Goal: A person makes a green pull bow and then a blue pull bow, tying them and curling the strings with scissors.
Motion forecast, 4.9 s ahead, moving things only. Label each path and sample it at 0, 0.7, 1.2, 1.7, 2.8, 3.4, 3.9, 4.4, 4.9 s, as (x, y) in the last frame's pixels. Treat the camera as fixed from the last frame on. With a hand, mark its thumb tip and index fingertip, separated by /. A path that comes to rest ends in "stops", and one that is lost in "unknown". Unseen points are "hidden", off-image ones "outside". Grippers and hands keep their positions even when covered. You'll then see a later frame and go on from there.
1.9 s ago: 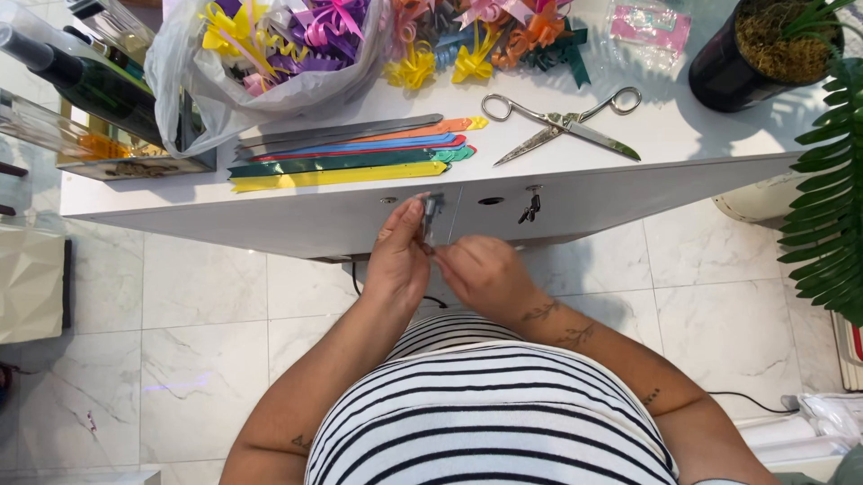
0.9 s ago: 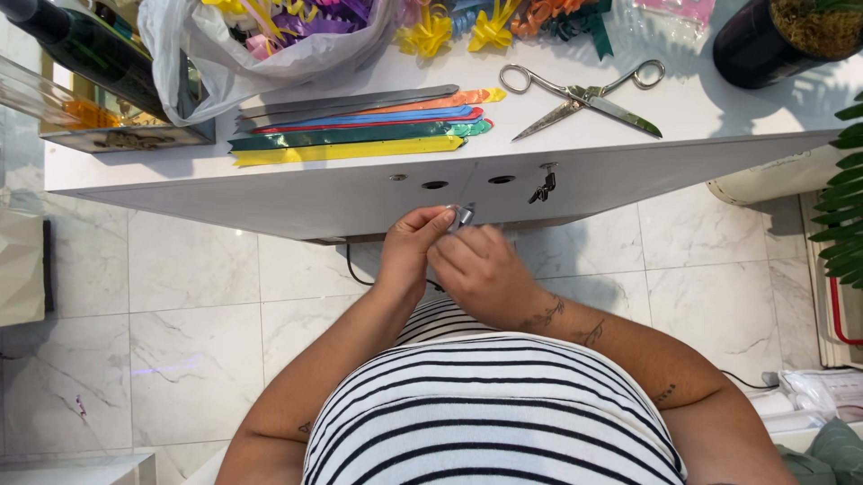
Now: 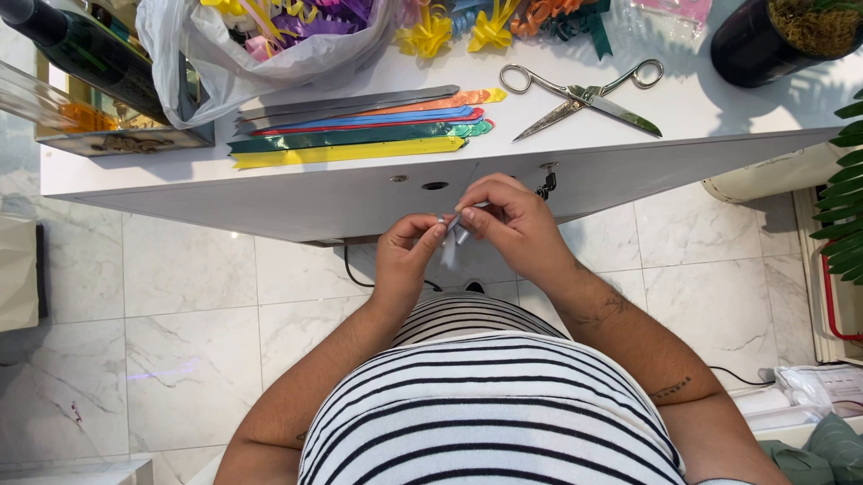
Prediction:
gray ribbon pull bow: (452, 234) (454, 270) (452, 274) (450, 271) (452, 264) (438, 268) (443, 269) (445, 268) (444, 278)
left hand: (445, 226)/(447, 219) (459, 263)/(461, 251) (449, 271)/(451, 254) (450, 263)/(450, 247) (439, 275)/(442, 266) (434, 267)/(435, 258) (438, 269)/(441, 264) (438, 268)/(436, 260) (437, 267)/(443, 258)
right hand: (465, 209)/(458, 211) (456, 247)/(454, 250) (465, 269)/(470, 265) (459, 259)/(471, 263) (481, 261)/(472, 242) (449, 265)/(439, 255) (456, 268)/(455, 264) (452, 264)/(452, 261) (448, 270)/(444, 266)

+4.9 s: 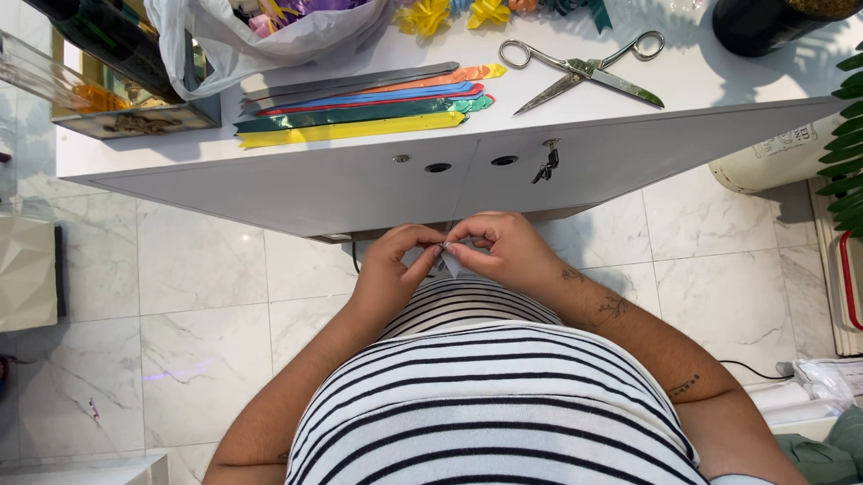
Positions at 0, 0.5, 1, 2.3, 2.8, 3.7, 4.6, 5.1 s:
gray ribbon pull bow: (448, 259) (446, 254) (461, 276) (463, 276) (461, 268) (458, 246) (450, 238) (454, 234)
left hand: (440, 248)/(447, 238) (438, 246)/(440, 237) (459, 268)/(455, 268) (455, 271)/(452, 273) (453, 259)/(457, 255) (447, 237)/(442, 242) (436, 221)/(434, 228) (435, 217)/(431, 227)
right hand: (452, 250)/(448, 247) (448, 238)/(442, 238) (457, 246)/(452, 248) (462, 246)/(466, 268) (462, 245)/(469, 255) (465, 260)/(470, 253) (459, 264)/(459, 264) (457, 267)/(460, 267)

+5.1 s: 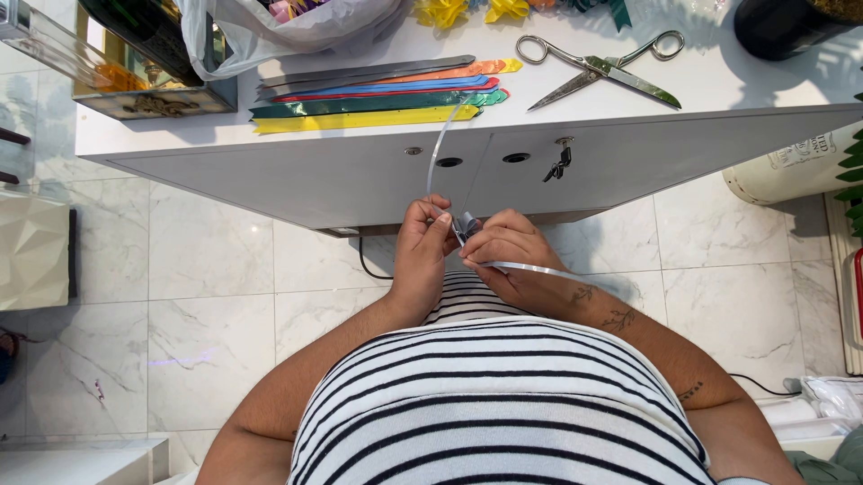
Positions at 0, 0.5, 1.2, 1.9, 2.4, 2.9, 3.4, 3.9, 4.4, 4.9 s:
gray ribbon pull bow: (464, 229) (473, 229) (480, 223) (483, 232) (487, 237) (471, 218) (476, 226) (465, 196) (460, 198) (455, 226)
left hand: (446, 212)/(441, 222) (443, 220)/(439, 226) (440, 218)/(439, 222) (475, 230)/(479, 212) (493, 241)/(496, 223) (469, 226)/(480, 208) (474, 239)/(483, 227) (472, 197)/(467, 182) (466, 207)/(460, 182) (456, 235)/(458, 224)
right hand: (466, 262)/(469, 262) (499, 233)/(503, 233) (513, 231)/(520, 232) (494, 216)/(499, 215) (499, 224)/(504, 219) (548, 225)/(547, 213) (522, 207)/(529, 207) (466, 224)/(471, 230) (467, 229)/(465, 229) (526, 207)/(516, 222)

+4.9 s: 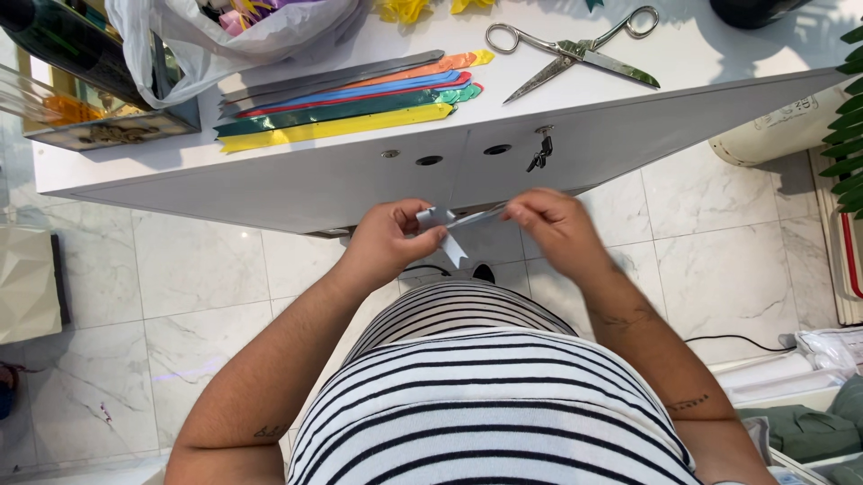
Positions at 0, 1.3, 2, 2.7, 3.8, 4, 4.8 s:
gray ribbon pull bow: (442, 226) (391, 195) (387, 231) (389, 255) (349, 277) (303, 264) (360, 258)
metal scissors: (574, 51) (556, 207) (434, 234) (424, 261) (478, 254) (567, 233) (453, 249)
left hand: (444, 235)/(445, 224) (403, 202)/(406, 192) (397, 235)/(394, 224) (409, 260)/(401, 249) (365, 282)/(361, 276) (320, 272)/(317, 258) (375, 267)/(373, 253)
right hand: (512, 201)/(503, 217) (553, 223)/(539, 207) (411, 233)/(422, 230) (408, 244)/(411, 258) (491, 223)/(464, 249) (595, 189)/(545, 212) (427, 258)/(435, 243)

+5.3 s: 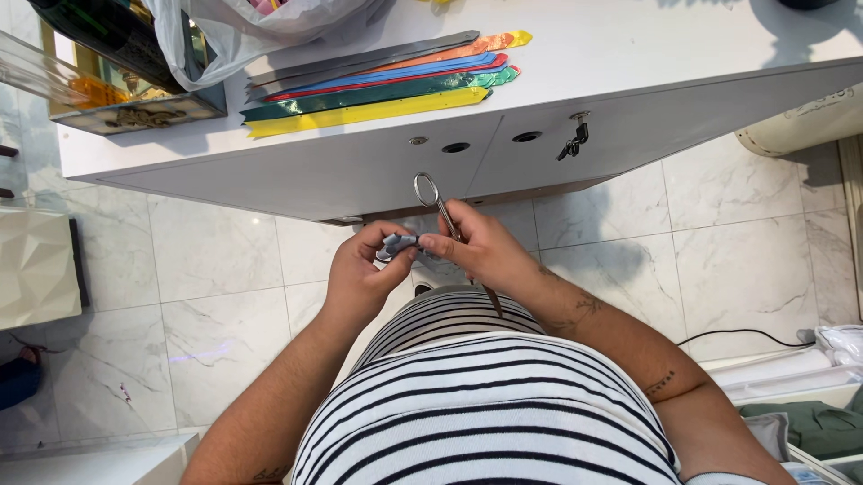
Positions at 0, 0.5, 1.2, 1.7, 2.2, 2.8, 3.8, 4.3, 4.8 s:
gray ribbon pull bow: (401, 245) (402, 243) (385, 263) (342, 245) (399, 219) (549, 74) (575, 58) (539, 52) outside
metal scissors: (458, 238) (461, 239) (518, 240) (662, 194) (670, 156) (615, 55) (637, 38) stops
left hand: (412, 253)/(409, 240) (410, 249)/(406, 241) (401, 265)/(395, 261) (350, 248)/(350, 239) (368, 234)/(407, 205) (528, 165)/(521, 123) (549, 72)/(560, 54) (519, 70)/(517, 59) outside
right hand: (423, 237)/(441, 240) (426, 242)/(446, 237) (502, 217)/(499, 239) (713, 140)/(649, 189) (672, 123)/(649, 136) (591, 38)/(590, 25) (577, 108)/(576, 91) (548, 144)/(545, 95) (566, 177)/(564, 172)

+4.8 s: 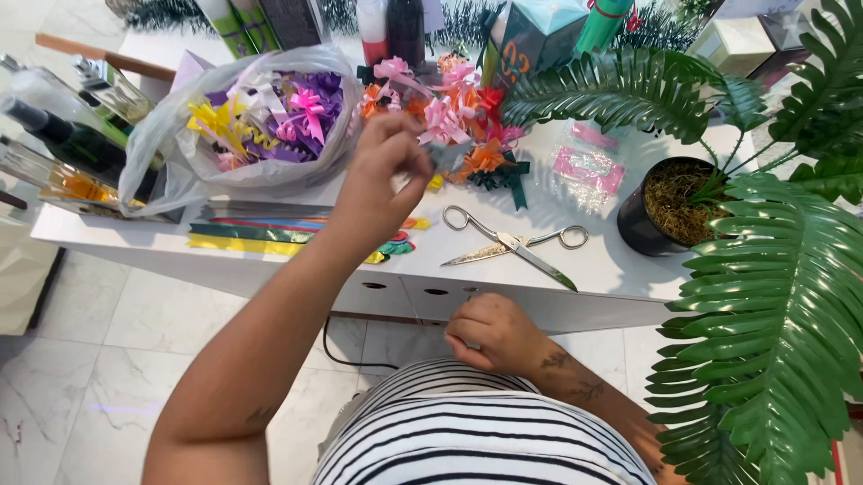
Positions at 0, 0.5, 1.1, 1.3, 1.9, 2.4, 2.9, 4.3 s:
gray ribbon pull bow: (403, 178) (472, 122) stops
flat gray pull-bow ribbon strip: (267, 207) (267, 207) (267, 207) (267, 207) (267, 207) (270, 201) (279, 243) (429, 318)
left hand: (426, 174)/(423, 171) (443, 124)/(450, 122) (298, 270)/(305, 251) (294, 274)/(304, 255) (295, 284)/(309, 253) (303, 286)/(308, 244) (272, 279)/(286, 234) (441, 326)/(438, 324)
right hand: (445, 339)/(449, 333) (459, 332)/(461, 334) (350, 256)/(350, 222) (349, 225)/(355, 205) (376, 218)/(377, 219) (369, 221)/(371, 214) (381, 291)/(378, 287) (440, 323)/(444, 313)

